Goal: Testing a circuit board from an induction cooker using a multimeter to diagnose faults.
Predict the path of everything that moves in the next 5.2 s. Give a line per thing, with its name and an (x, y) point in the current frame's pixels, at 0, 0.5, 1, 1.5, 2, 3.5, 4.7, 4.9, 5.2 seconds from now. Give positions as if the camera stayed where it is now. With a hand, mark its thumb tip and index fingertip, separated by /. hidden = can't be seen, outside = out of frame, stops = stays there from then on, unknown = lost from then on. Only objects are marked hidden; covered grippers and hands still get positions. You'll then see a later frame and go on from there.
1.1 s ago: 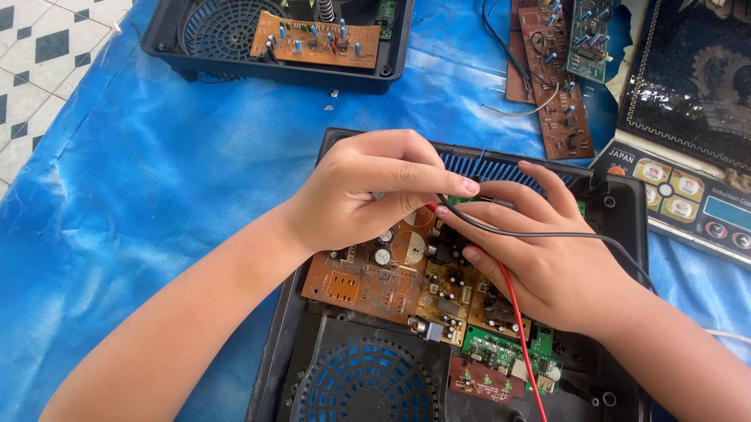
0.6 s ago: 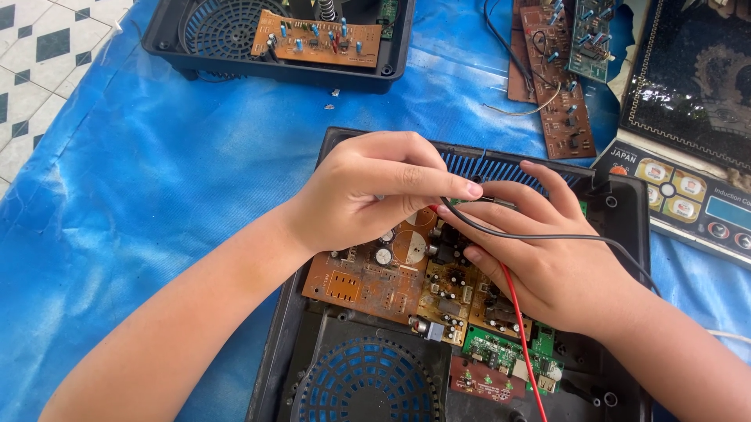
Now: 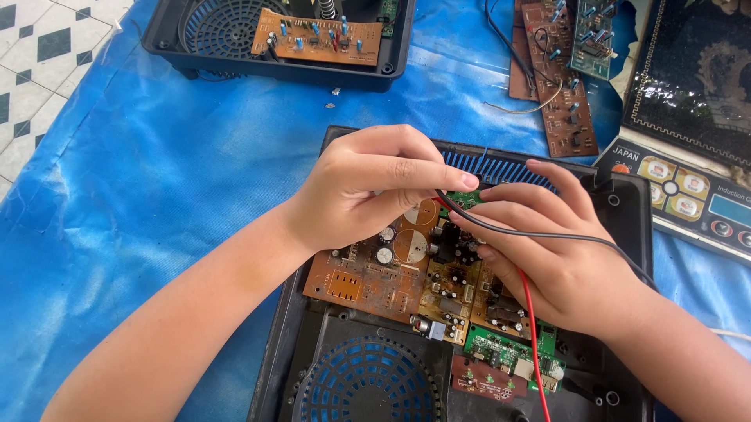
red multimeter probe: (445, 205) (467, 194) (588, 298) outside outside (405, 313) (389, 306) (397, 302) (423, 307)
black multimeter probe: (439, 193) (433, 176) (257, 134) (147, 292) (186, 262) (297, 276) (280, 271) stops
left hand: (436, 185)/(469, 182) (430, 171)/(460, 164) (269, 127)/(292, 109) (69, 165)/(162, 96) (99, 181)/(111, 136) (306, 285)/(332, 259) (287, 277)/(314, 258) (288, 278)/(315, 259) (294, 281)/(318, 265)
right hand: (482, 249)/(457, 217) (502, 246)/(485, 217) (716, 389)/(629, 306) outside outside (401, 328)/(389, 297) (403, 332)/(391, 299) (412, 326)/(401, 300) (431, 321)/(422, 300)

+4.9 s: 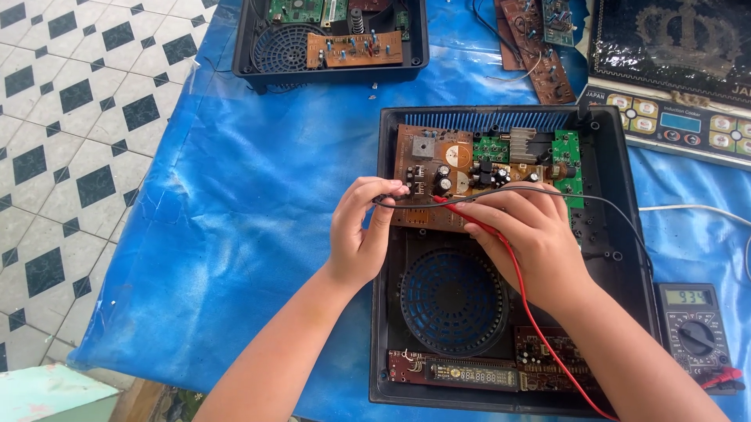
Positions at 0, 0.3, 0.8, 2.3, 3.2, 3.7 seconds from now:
red multimeter probe: (456, 211) (474, 212) (467, 209) (473, 203) stops
right hand: (469, 224)/(459, 208) (481, 219)/(472, 207) (475, 221)/(466, 206) (485, 212)/(475, 200) (480, 217)/(474, 202) (480, 217)/(473, 203)

